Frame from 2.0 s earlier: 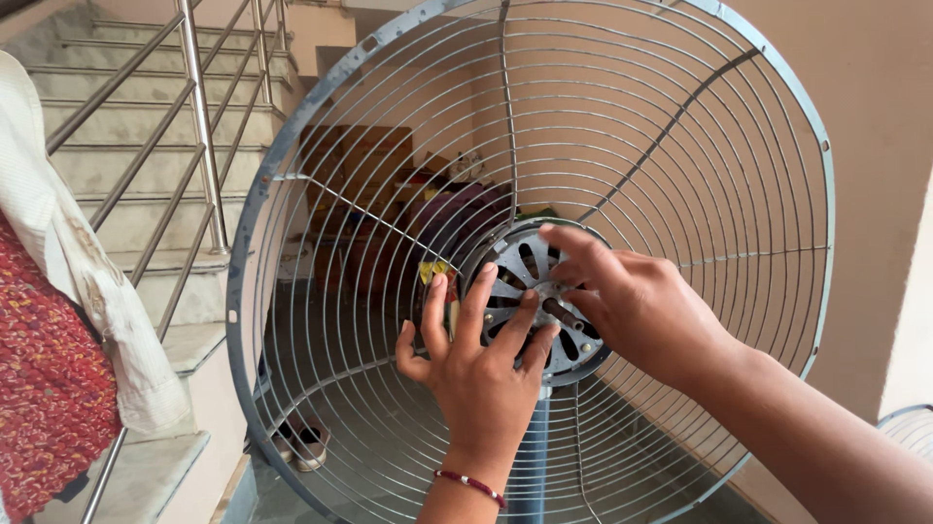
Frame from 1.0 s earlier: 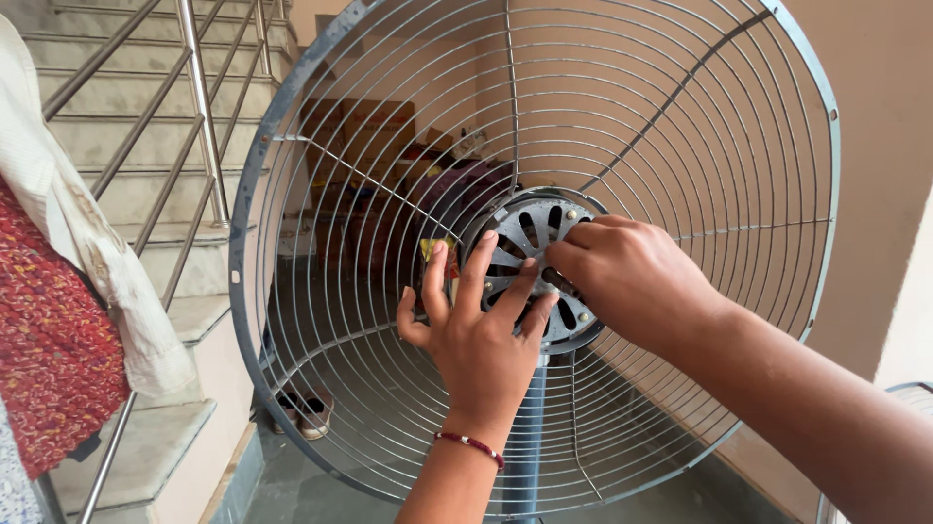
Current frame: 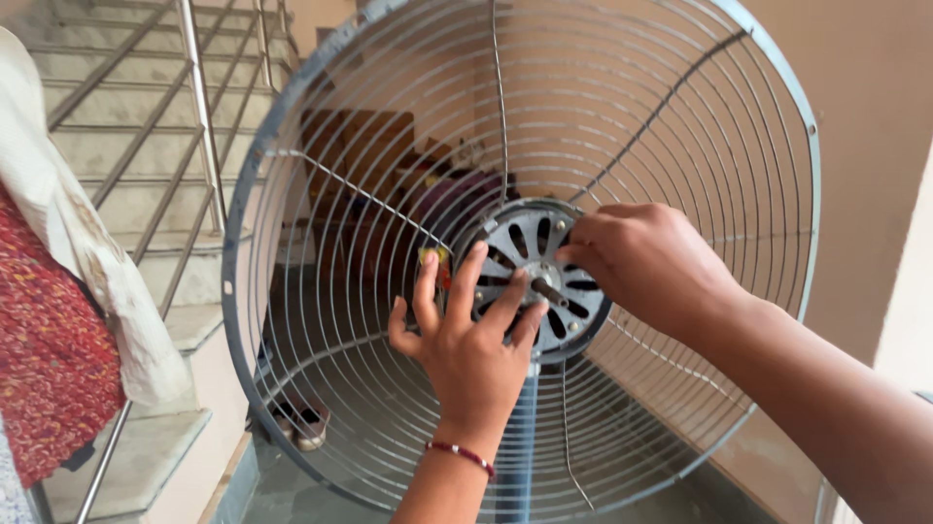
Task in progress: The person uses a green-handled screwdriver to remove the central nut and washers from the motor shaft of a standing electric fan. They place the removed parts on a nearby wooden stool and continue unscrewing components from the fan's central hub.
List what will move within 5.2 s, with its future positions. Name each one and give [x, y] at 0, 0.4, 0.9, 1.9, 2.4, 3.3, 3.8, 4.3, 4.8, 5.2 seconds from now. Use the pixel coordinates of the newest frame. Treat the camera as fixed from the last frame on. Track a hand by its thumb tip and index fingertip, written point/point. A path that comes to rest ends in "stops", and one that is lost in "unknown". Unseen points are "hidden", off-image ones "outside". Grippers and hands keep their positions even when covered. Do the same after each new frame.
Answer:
left hand: [542, 306]/[525, 283] [541, 305]/[523, 287] [545, 299]/[525, 279] [546, 297]/[530, 274] [543, 308]/[526, 285] [568, 327]/[507, 280] [739, 400]/[671, 335] outside outside outside
right hand: [572, 257]/[585, 251] [552, 278]/[544, 266] [562, 276]/[564, 265] [564, 270]/[589, 266] [657, 194]/[663, 271] [634, 330]/[652, 290] [788, 459]/[829, 372] outside outside outside

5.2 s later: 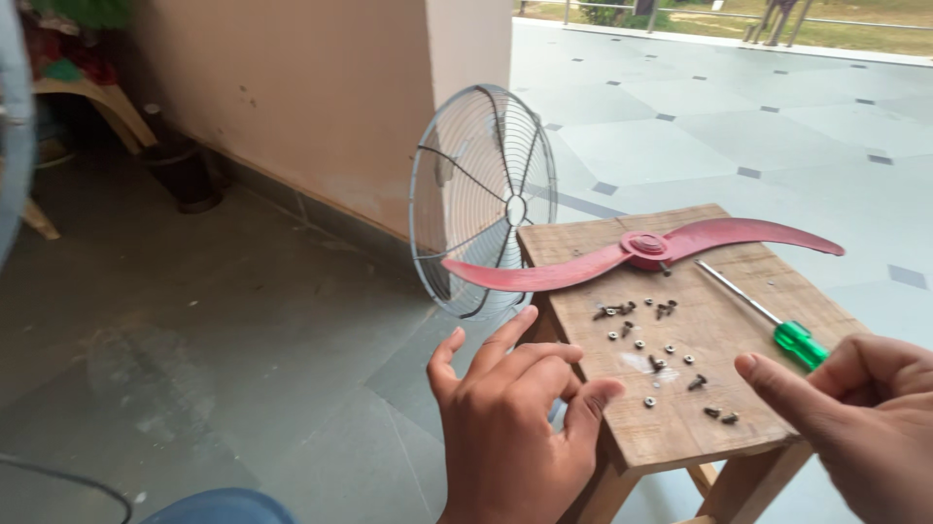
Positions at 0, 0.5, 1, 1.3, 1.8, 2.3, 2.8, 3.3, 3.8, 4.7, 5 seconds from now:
small dark screw: [697, 383] [697, 383] [700, 373] [701, 366] [705, 353] [669, 365] [668, 366] [668, 366] [668, 366] hidden hidden
small dark screw: [729, 419] [729, 419] [729, 419] [729, 419] [729, 419] [729, 419] [729, 419] [716, 415] [703, 373] [582, 404] [286, 482]
left hand: [604, 383]/[574, 402] [567, 375]/[611, 351] [583, 374]/[617, 333] [585, 372]/[621, 338] [592, 375]/[619, 343] [597, 374]/[623, 346] [594, 379]/[631, 353] [594, 380]/[629, 352] [602, 379]/[617, 312] [609, 477]/[567, 340] [359, 374]/[298, 256]
right hand: [755, 370]/[803, 392] [734, 364]/[748, 328] [677, 367]/[706, 376] [693, 373]/[703, 377] [713, 361]/[714, 346] [690, 377]/[687, 368] [742, 383]/[716, 369] [712, 427]/[711, 419] [721, 405]/[721, 368] [600, 420]/[623, 346] [409, 444]/[425, 381]

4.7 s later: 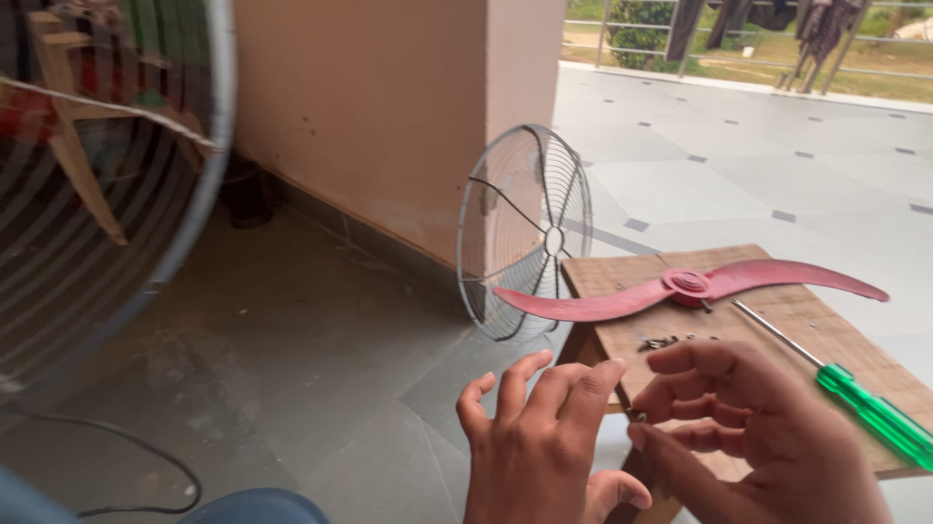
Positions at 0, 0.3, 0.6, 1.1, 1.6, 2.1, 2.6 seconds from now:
small dark screw: [636, 416] [468, 428] outside outside outside outside hidden
left hand: [650, 493]/[613, 361] [439, 376]/[402, 270] outside outside outside outside outside
right hand: [642, 438]/[664, 370] [484, 441]/[500, 386] [6, 244]/[20, 206] outside outside outside outside

